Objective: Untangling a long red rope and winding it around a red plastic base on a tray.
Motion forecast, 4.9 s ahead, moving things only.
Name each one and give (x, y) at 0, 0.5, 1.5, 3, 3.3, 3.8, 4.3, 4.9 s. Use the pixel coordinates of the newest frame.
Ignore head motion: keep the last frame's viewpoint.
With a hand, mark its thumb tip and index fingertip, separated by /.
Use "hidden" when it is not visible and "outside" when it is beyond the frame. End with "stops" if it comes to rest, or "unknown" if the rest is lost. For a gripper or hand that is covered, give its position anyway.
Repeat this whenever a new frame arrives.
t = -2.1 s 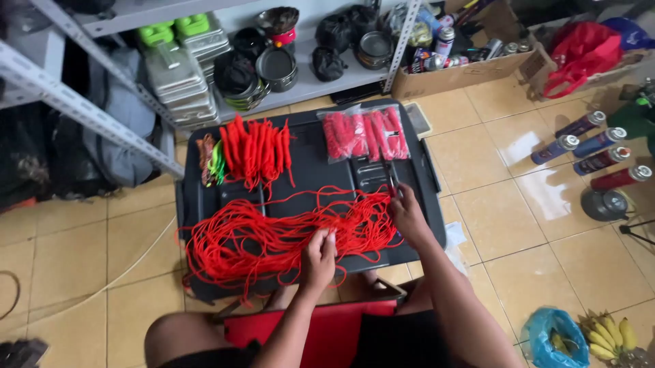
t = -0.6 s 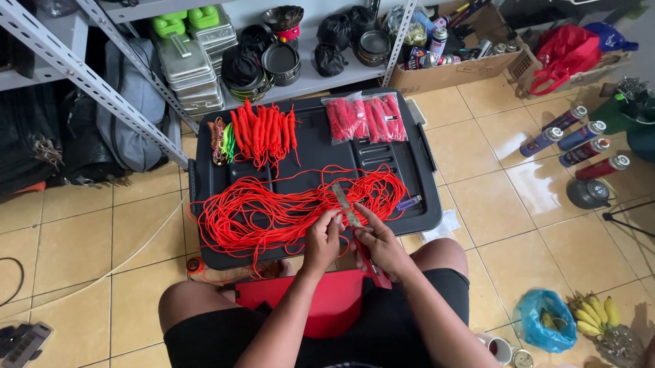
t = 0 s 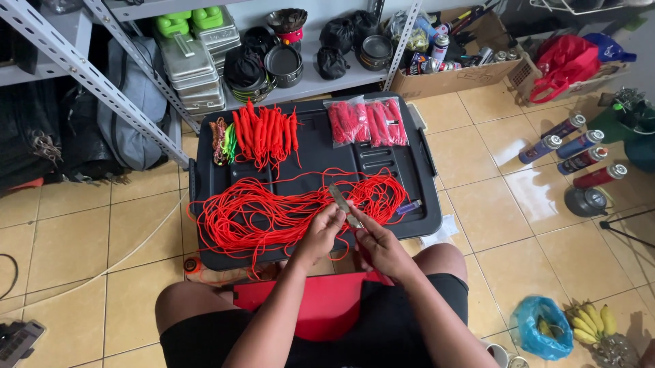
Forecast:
red-handled utility knife: (358, 230) (358, 224) (456, 215) (390, 168) stops
left hand: (346, 207)/(355, 212) (340, 211)/(341, 216) (294, 179)/(298, 181) (325, 275)/(330, 271) (324, 271)/(325, 269) (315, 259)/(315, 262) (313, 261)/(313, 264) (291, 243)/(293, 244)
right hand: (360, 234)/(350, 209) (361, 231)/(363, 203) (456, 205)/(465, 200) (348, 271)/(339, 271) (352, 265)/(339, 264) (404, 200)/(408, 199) (411, 212)/(417, 200) (413, 206)/(423, 208)

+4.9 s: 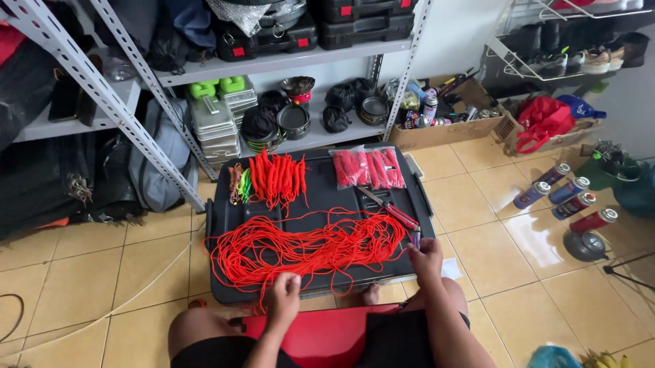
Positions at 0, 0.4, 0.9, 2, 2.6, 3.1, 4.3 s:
purple lighter: (414, 240) (361, 277) (358, 280) (351, 269) (350, 274) stops
left hand: (296, 277)/(298, 279) (322, 277)/(322, 282) (334, 283)/(332, 290) (310, 270)/(314, 273) (319, 272)/(321, 276) (325, 277)/(328, 283) (329, 280)/(332, 286)
right hand: (410, 243)/(420, 245) (337, 274)/(348, 280) (332, 283)/(338, 283) (345, 269)/(344, 276) (338, 271)/(345, 281) (340, 278)/(343, 284) (342, 281)/(348, 283)

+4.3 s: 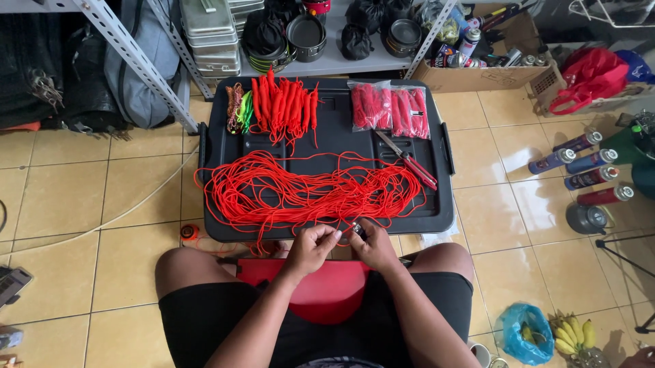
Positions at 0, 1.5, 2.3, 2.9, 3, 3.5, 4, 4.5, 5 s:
purple lighter: (359, 230) (375, 215) (375, 220) (356, 233) (356, 233) (356, 234) (356, 232) (363, 226) (369, 222)
left hand: (338, 233)/(340, 239) (331, 230)/(333, 233) (333, 229)/(336, 231) (333, 229)/(335, 225) (334, 229)/(336, 226) (337, 232)/(339, 229) (337, 232)/(340, 231) (335, 228)/(338, 229) (331, 227)/(335, 231)
right hand: (351, 234)/(355, 236) (373, 217)/(371, 215) (374, 213)/(371, 213) (345, 232)/(350, 241) (347, 233)/(352, 241) (346, 234)/(351, 242) (347, 237)/(354, 240) (355, 233)/(353, 228) (367, 223)/(367, 213)

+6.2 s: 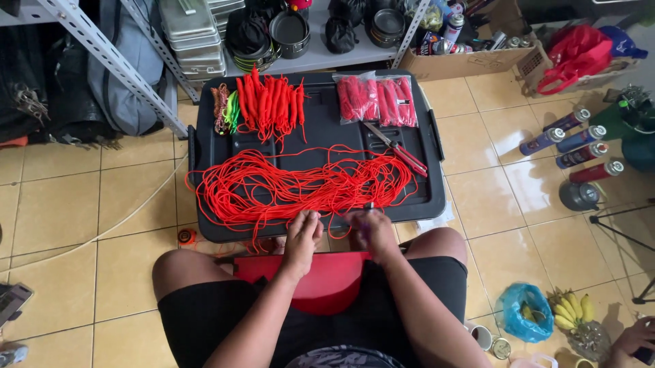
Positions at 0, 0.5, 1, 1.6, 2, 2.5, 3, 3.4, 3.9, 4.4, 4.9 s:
purple lighter: (365, 223) (379, 220) (330, 235) (384, 212) (357, 220) (396, 207) (375, 220) (443, 203) (387, 210) (378, 213) (357, 220)
left hand: (313, 214)/(319, 216) (234, 179)/(239, 185) (208, 175)/(181, 173) (254, 196)/(259, 198) (292, 198)/(286, 181) (236, 196)/(239, 196) (348, 244)/(358, 218) (235, 191)/(240, 190) (148, 170)/(144, 154) (285, 208)/(288, 211) (343, 227)/(340, 208)
right hand: (358, 214)/(354, 218) (371, 212)/(367, 216) (325, 247)/(316, 239) (367, 218)/(364, 213) (339, 226)/(337, 219) (377, 211)/(376, 205) (350, 219)/(347, 212) (430, 193)/(431, 190) (371, 212)/(371, 211) (359, 218)/(357, 213) (337, 225)/(336, 219)

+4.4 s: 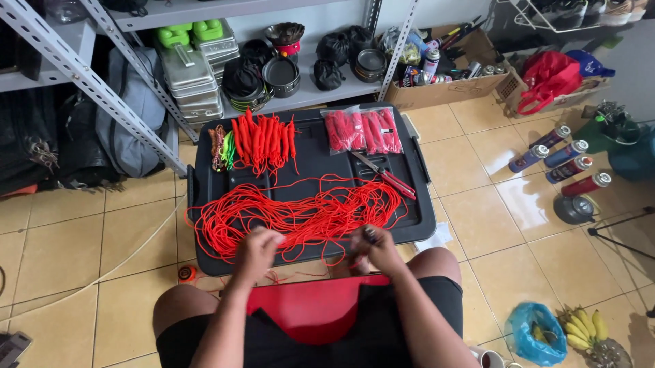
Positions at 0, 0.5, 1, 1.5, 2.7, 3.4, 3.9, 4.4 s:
purple lighter: (369, 236) (349, 245) (373, 234) (370, 239) (345, 251) (348, 252) (359, 245) (362, 238)
left hand: (280, 237)/(283, 240) (335, 252)/(332, 233) (222, 239)/(220, 237) (300, 246)/(301, 247) (333, 256)/(328, 238) (322, 251)/(320, 236) (328, 257)/(330, 256) (315, 248)/(317, 247)
right hand: (352, 242)/(350, 237) (331, 250)/(329, 244) (353, 239)/(352, 235) (351, 244)/(351, 241) (329, 258)/(328, 254) (332, 261)/(330, 257) (340, 252)/(340, 251) (343, 244)/(346, 237)

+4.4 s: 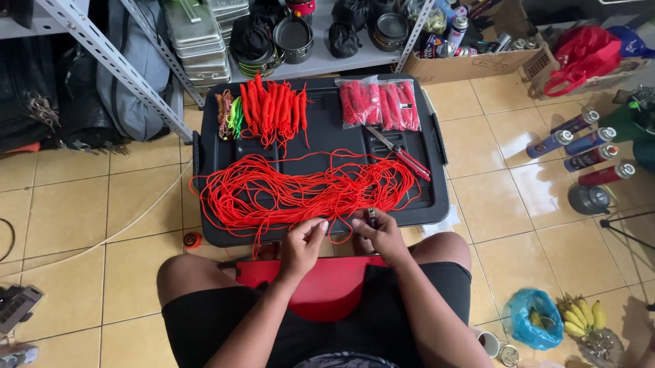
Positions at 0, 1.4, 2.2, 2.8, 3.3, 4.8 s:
purple lighter: (372, 218) (356, 227) (353, 232) (356, 232) (355, 228) (362, 222)
left hand: (324, 226)/(326, 225) (330, 228)/(335, 229) (329, 228)/(334, 232) stops
right hand: (353, 223)/(356, 216) (342, 234)/(345, 234) (341, 242)/(347, 236) (347, 236)/(350, 236) (346, 234)/(350, 232) (357, 232)/(355, 222)

